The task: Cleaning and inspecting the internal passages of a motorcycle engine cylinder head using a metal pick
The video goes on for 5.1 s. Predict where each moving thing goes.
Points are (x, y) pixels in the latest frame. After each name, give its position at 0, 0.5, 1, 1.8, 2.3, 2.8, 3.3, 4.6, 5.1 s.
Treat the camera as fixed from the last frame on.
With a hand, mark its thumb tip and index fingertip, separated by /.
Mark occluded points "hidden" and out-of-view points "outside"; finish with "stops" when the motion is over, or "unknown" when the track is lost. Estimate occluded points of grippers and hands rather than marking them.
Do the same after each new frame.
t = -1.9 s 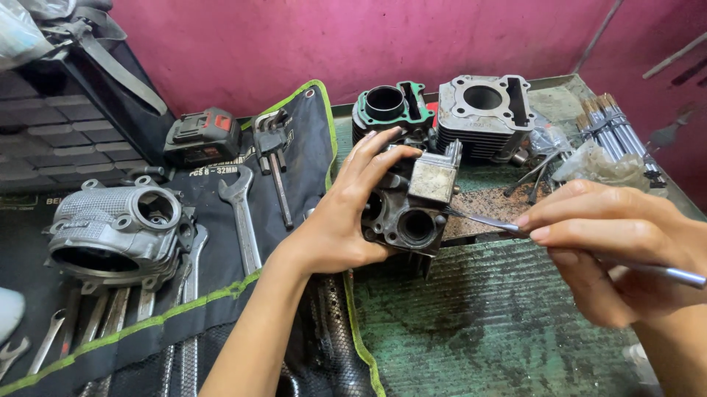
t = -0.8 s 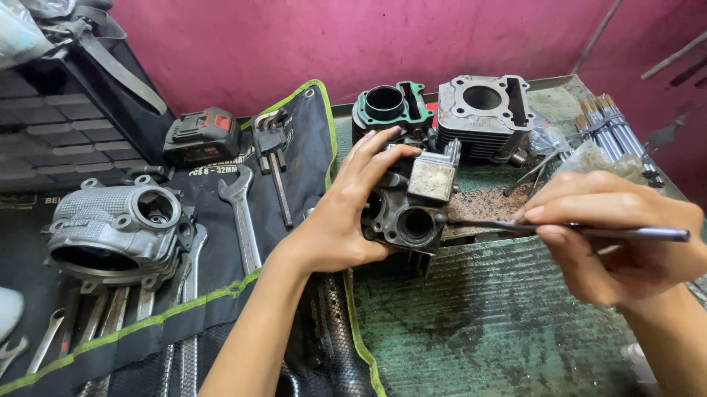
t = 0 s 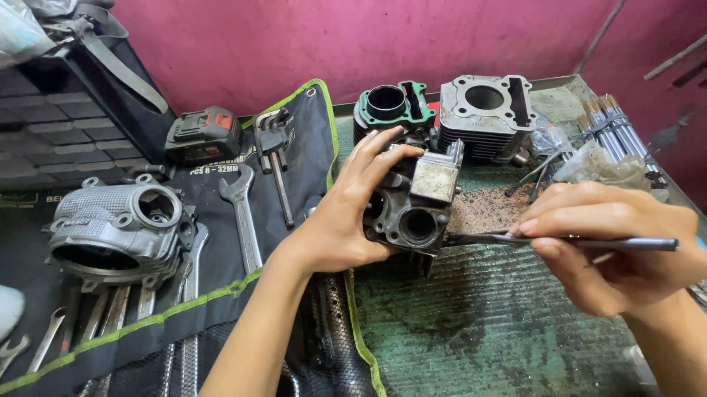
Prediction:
thin silver-handled cleaning brush: (563, 241) (576, 229) (571, 226) (584, 233) (560, 216) (579, 228) (576, 235) (575, 229) (584, 232)
left hand: (390, 244)/(417, 154) (395, 243)/(418, 154) (394, 243)/(417, 154) (396, 245)/(417, 153) (396, 242)/(403, 145) stops
right hand: (537, 238)/(531, 227) (584, 226)/(574, 218) (563, 222)/(550, 215) (577, 226)/(570, 218) (564, 229)/(553, 214) (590, 222)/(559, 215) (579, 230)/(556, 224) (579, 229)/(553, 218) (592, 233)/(561, 224)

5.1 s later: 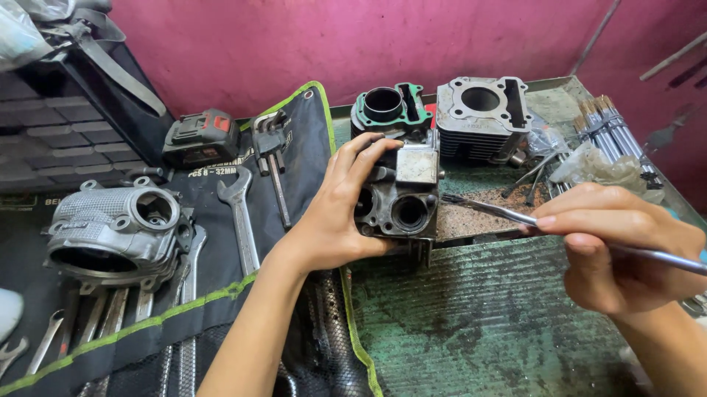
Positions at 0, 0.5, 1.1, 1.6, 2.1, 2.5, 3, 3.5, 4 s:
thin silver-handled cleaning brush: (574, 234) (572, 233) (559, 230) (575, 224) (592, 198) (571, 214) (555, 237) (557, 238) (561, 230)
right hand: (582, 235)/(553, 225) (577, 231)/(552, 224) (569, 234)/(542, 221) (590, 228)/(561, 218) (609, 197)/(582, 187) (576, 213)/(558, 202) (566, 237)/(540, 227) (563, 229)/(542, 227) (564, 222)/(547, 219)

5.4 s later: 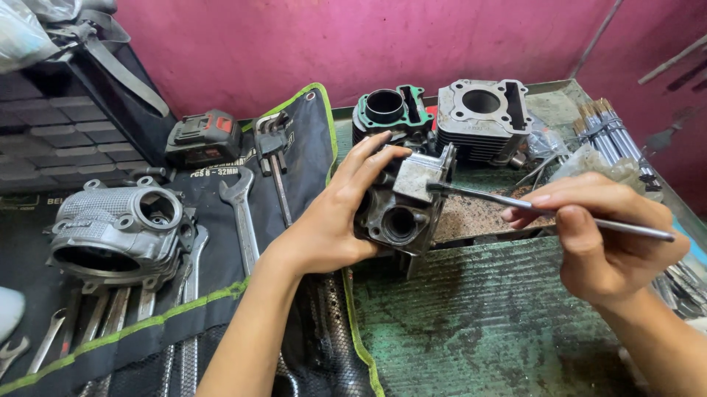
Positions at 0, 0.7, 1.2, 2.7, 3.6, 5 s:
thin silver-handled cleaning brush: (550, 212) (538, 208) (522, 210) (542, 186) (571, 243) (567, 252)
right hand: (568, 205)/(543, 199) (555, 209)/(529, 198) (541, 215)/(518, 201) (555, 184)/(536, 177) (596, 251)/(551, 239) (588, 268)/(548, 248)

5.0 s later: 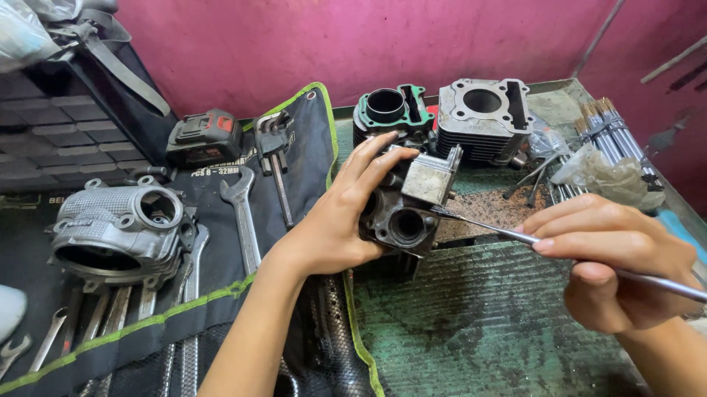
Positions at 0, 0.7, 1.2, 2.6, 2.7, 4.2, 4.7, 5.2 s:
thin silver-handled cleaning brush: (570, 251) (554, 239) (573, 232) (572, 243) (550, 251) (525, 236) (490, 255) (484, 242)
left hand: (398, 241)/(413, 152) (398, 243)/(415, 154) (394, 241)/(413, 153) (397, 240)/(412, 151) (398, 242)/(413, 151) (409, 220)/(399, 154) (406, 210)/(394, 148) (407, 210)/(395, 147)
right hand: (591, 267)/(550, 247) (567, 237)/(533, 233) (601, 233)/(555, 225) (585, 243)/(546, 235) (558, 255)/(522, 247) (522, 239)/(503, 232) (481, 260)/(466, 251) (479, 252)/(465, 239)

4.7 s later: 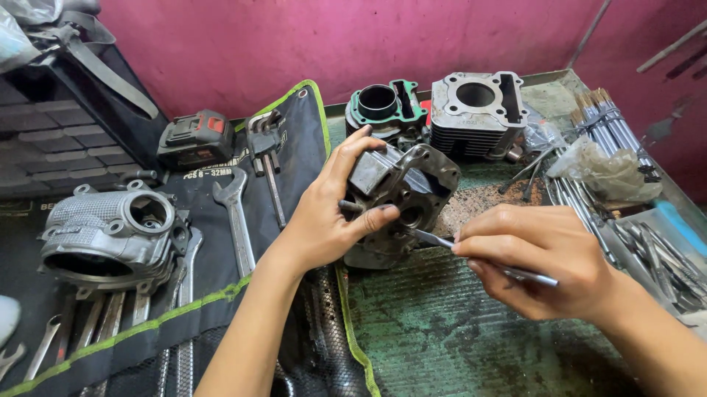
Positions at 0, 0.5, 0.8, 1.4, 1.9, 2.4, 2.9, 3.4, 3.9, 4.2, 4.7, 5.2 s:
thin silver-handled cleaning brush: (481, 255) (475, 241) (476, 238) (482, 242) (470, 254) (472, 253) (467, 256) (473, 245) (470, 254) (478, 245) (458, 259) (464, 253)
right hand: (472, 260)/(457, 251) (471, 252)/(456, 239) (468, 246)/(453, 233) (467, 249)/(459, 236) (457, 273)/(457, 249) (462, 266)/(452, 251) (449, 273)/(449, 245) (463, 261)/(450, 241) (448, 275)/(457, 245) (462, 261)/(455, 241) (466, 274)/(444, 257) (446, 264)/(468, 252)

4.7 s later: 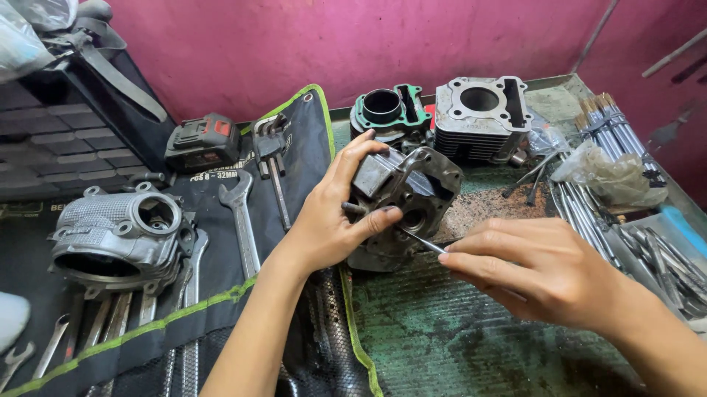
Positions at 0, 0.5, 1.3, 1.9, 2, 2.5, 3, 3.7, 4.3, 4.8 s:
thin silver-handled cleaning brush: (462, 262) (467, 256) (474, 251) (473, 249) (470, 247) (464, 245) (474, 247) (491, 250) (471, 257) (476, 253)
right hand: (470, 277)/(448, 260) (450, 267)/(472, 256) (459, 262)/(470, 246) (458, 269)/(462, 244) (461, 260)/(454, 247) (466, 260)/(449, 257) (461, 262)/(461, 246) (466, 264)/(471, 245) (473, 282)/(477, 267) (468, 269)/(473, 256)

